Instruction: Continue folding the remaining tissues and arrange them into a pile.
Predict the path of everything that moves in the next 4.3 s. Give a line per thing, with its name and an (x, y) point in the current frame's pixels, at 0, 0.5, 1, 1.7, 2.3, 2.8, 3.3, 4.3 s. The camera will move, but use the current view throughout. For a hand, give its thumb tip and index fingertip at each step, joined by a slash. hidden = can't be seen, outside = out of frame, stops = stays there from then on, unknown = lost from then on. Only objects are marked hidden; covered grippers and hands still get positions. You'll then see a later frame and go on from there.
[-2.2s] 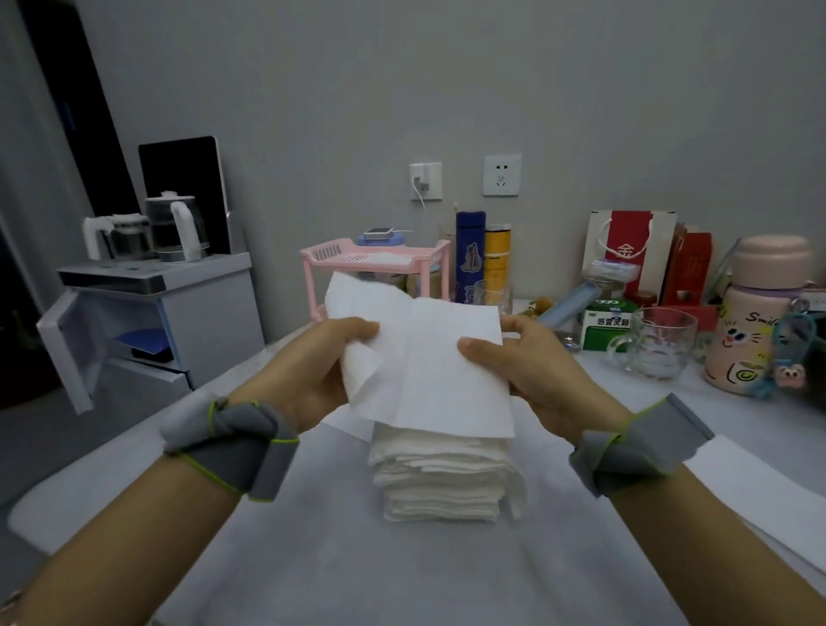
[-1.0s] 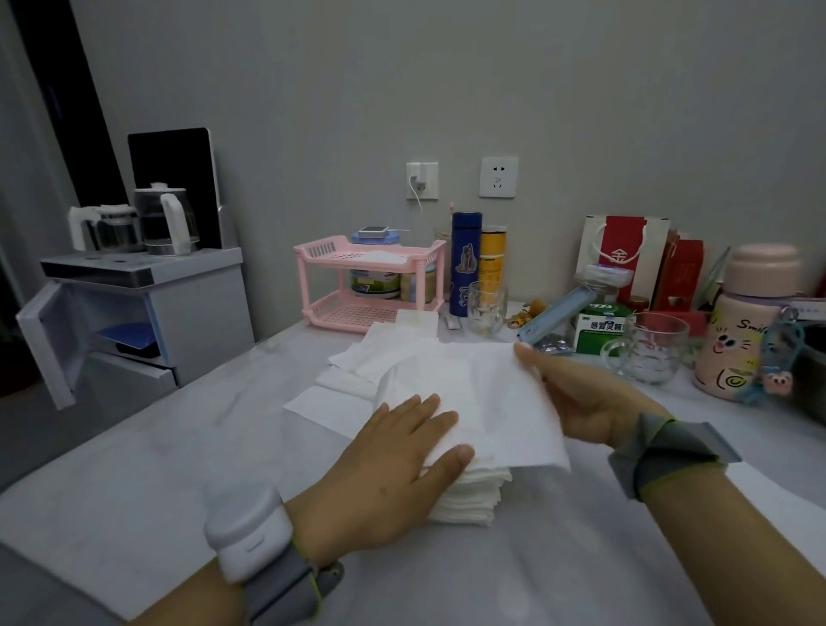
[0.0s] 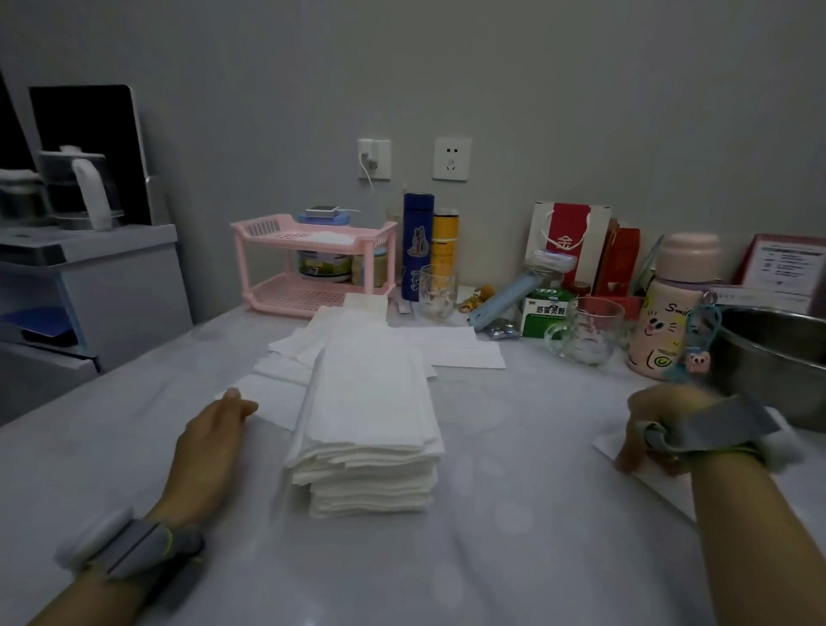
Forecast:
white tissue: (299, 432) (299, 432) (299, 432) (299, 432) (299, 432) (299, 432) (299, 432) (346, 397)
white tissue: (550, 388) (512, 361) (426, 342) (402, 349) (417, 369) (382, 387) (439, 444) (439, 444)
left hand: (229, 389)/(260, 401) (221, 380)/(237, 373) (419, 318)/(425, 326) (414, 307)/(407, 321) (355, 351)/(314, 372) (350, 372)/(307, 402) (281, 417)/(313, 535) (299, 335)/(318, 338)

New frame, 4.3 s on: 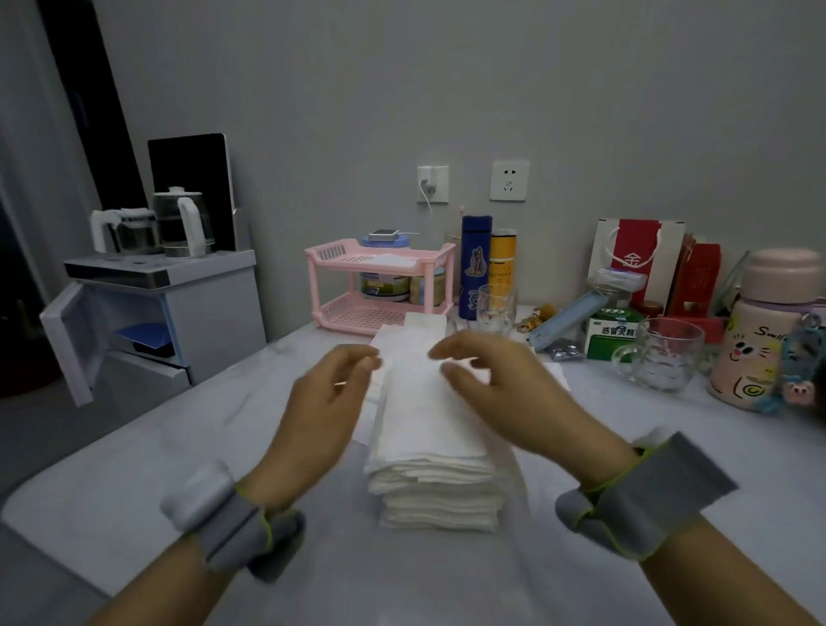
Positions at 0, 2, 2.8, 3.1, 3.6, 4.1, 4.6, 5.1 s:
white tissue: (510, 471) (510, 471) (525, 472) (530, 472) (459, 384) (428, 395) stops
white tissue: hidden (379, 368) (379, 416) stops
white tissue: hidden hidden hidden hidden (370, 351) (370, 351) (386, 343) (387, 341)
left hand: (373, 354)/(389, 357) (323, 324)/(353, 329) (392, 378)/(389, 351) (480, 491)/(471, 398) (455, 422)/(469, 395) (374, 359)/(364, 355) (383, 368)/(356, 364) (341, 322)/(345, 331)
right hand: (438, 357)/(418, 343) (443, 351)/(439, 353) (492, 380)/(504, 400) (491, 389)/(483, 435) (493, 301)/(462, 347) (497, 330)/(478, 341) (438, 380)/(427, 387) (441, 374)/(433, 379)

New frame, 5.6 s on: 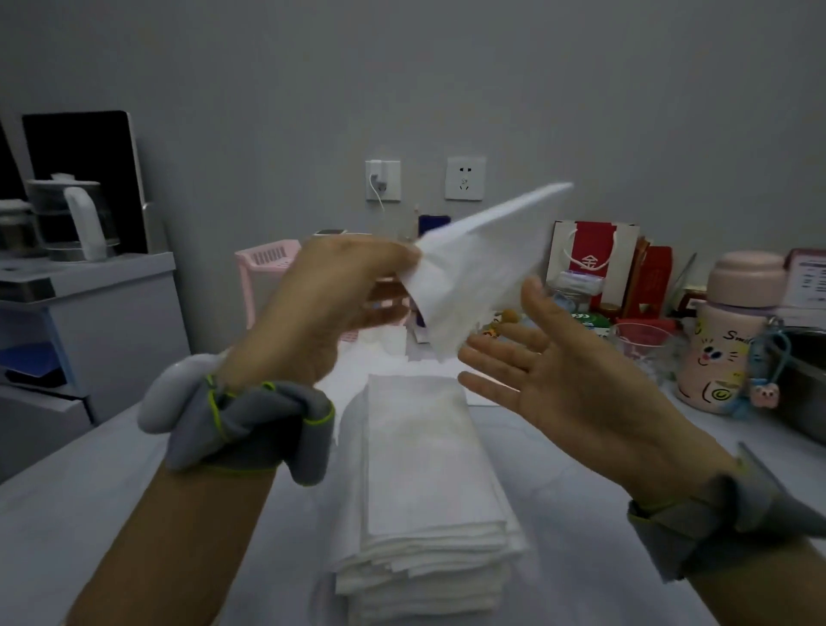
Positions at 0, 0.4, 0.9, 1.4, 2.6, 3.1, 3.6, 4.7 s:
white tissue: (480, 265) (546, 293) (516, 372) (519, 345) (495, 428) (442, 469) stops
white tissue: hidden hidden hidden hidden hidden (341, 379) (338, 374) (512, 360)
left hand: (418, 253)/(420, 258) (473, 246)/(487, 304) (564, 353)/(530, 338) (523, 323)/(513, 308) (387, 429)/(359, 431) (320, 384)/(294, 382) (305, 354)/(305, 366) (514, 272)/(524, 290)
right hand: (526, 289)/(486, 295) (510, 325)/(524, 294) (502, 364)/(506, 341) (499, 339)/(552, 216) (528, 408)/(520, 383) (519, 382)/(543, 350) (462, 407)/(472, 381) (501, 322)/(490, 323)

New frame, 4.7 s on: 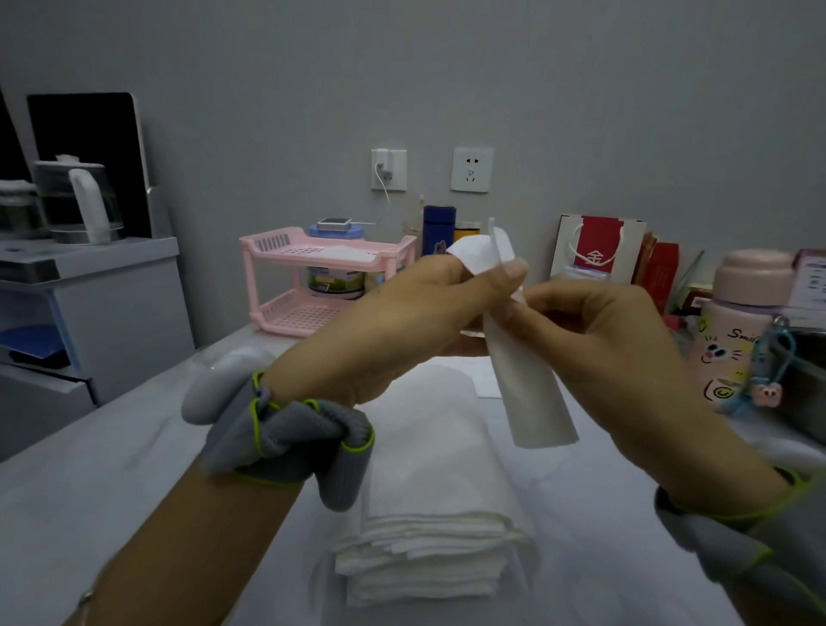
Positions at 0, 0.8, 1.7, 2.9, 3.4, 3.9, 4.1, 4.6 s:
white tissue: hidden hidden hidden (356, 451) (319, 435) (411, 397) (410, 375) (359, 393)
white tissue: (516, 348) (492, 420) (460, 401) hidden hidden (629, 299) (643, 322) (530, 488)
left hand: (521, 260)/(530, 279) (404, 359)/(389, 363) (381, 328)/(367, 339) unknown
right hand: (506, 309)/(496, 310) (540, 373)/(528, 344) (516, 358)/(513, 361) unknown

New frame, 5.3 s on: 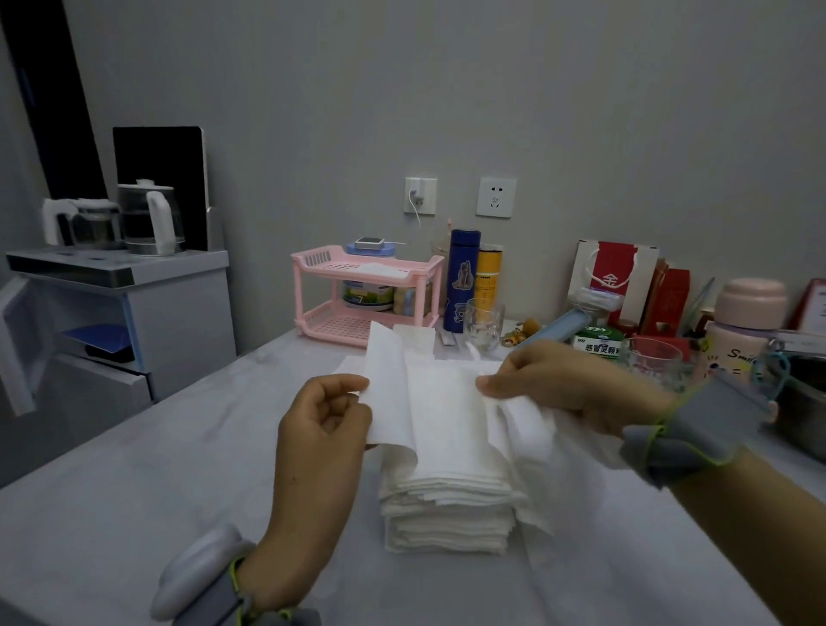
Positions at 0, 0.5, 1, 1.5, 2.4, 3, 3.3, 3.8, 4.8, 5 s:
white tissue: (387, 394) (372, 393) (436, 401) hidden hidden hidden hidden hidden hidden hidden
white tissue: (452, 426) hidden hidden hidden hidden (524, 434) (451, 419) (451, 419) (451, 419) hidden
white tissue: (542, 432) (481, 435) (534, 376) (488, 286) (409, 423) (389, 433) stops
white tissue: (347, 377) (347, 377) (347, 377) (347, 377) (347, 377) (347, 377) (349, 376) (353, 374) (460, 224) (495, 398)
left hand: (355, 400)/(369, 377) (330, 394)/(338, 374) (409, 375)/(421, 357) (416, 354)/(478, 385) (350, 403)/(345, 425) (490, 492)/(490, 420) (373, 331)/(392, 345) (360, 377)/(319, 385) (405, 275)/(428, 266) (431, 343)/(448, 339)
right hand: (470, 385)/(497, 397) (389, 381)/(420, 378) (505, 228)/(499, 296) (502, 142)/(487, 171) (456, 360)/(473, 366) (507, 416)/(504, 429) (474, 313)/(467, 329) (481, 322)/(474, 333) (532, 287)/(460, 339) (558, 282)/(489, 328)

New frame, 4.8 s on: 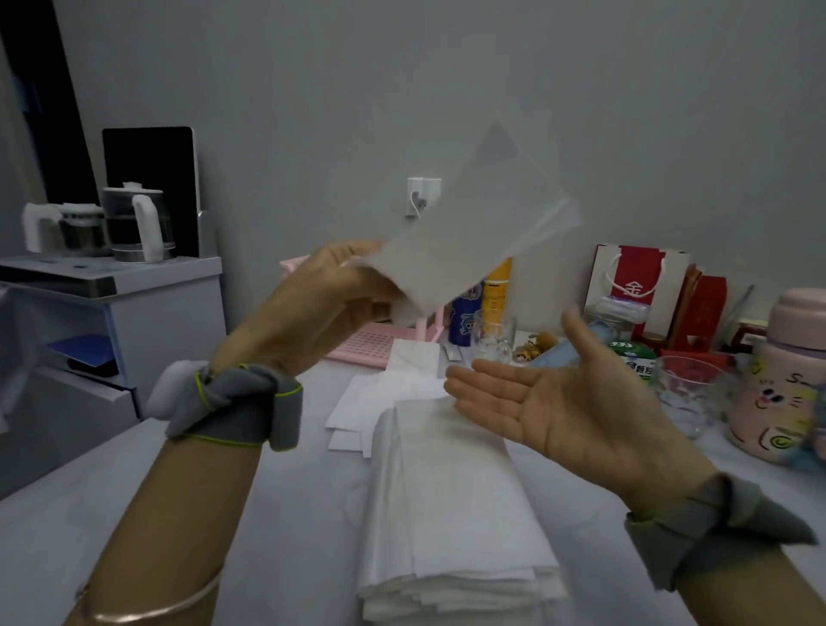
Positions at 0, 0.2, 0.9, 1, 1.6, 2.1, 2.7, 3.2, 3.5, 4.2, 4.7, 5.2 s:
white tissue: (382, 503) (382, 503) (382, 503) (382, 503) (382, 503) (321, 472) (455, 495) (455, 495) (455, 495) (455, 495) hidden hidden
white tissue: (471, 226) (517, 449) (516, 474) (508, 480) (505, 467) (514, 470) (549, 533) hidden hidden hidden hidden hidden
white tissue: (365, 403) (365, 403) (365, 403) (365, 403) (365, 403) (365, 403) (365, 403) (382, 387) (382, 390) (505, 326) (425, 460) (456, 498)
left hand: (399, 293)/(428, 280) (435, 373)/(456, 372) (404, 427)/(433, 423) (387, 412)/(423, 414) (321, 564)/(375, 622) (305, 502)/(334, 452) (356, 388)/(345, 417) (364, 399)/(360, 396) (382, 380)/(367, 374) (466, 326)/(491, 339) (351, 488)/(367, 443) (281, 421)/(346, 411)
right hand: (560, 304)/(470, 368) (593, 297)/(507, 356) (530, 425)/(523, 401) (522, 434)/(521, 394) (519, 428)/(537, 408) (533, 407)/(549, 398) (551, 423)/(562, 401) (524, 428)/(539, 415) (521, 420)/(535, 414) (569, 300)/(477, 348) (464, 377)/(484, 362) (512, 368)/(496, 395)

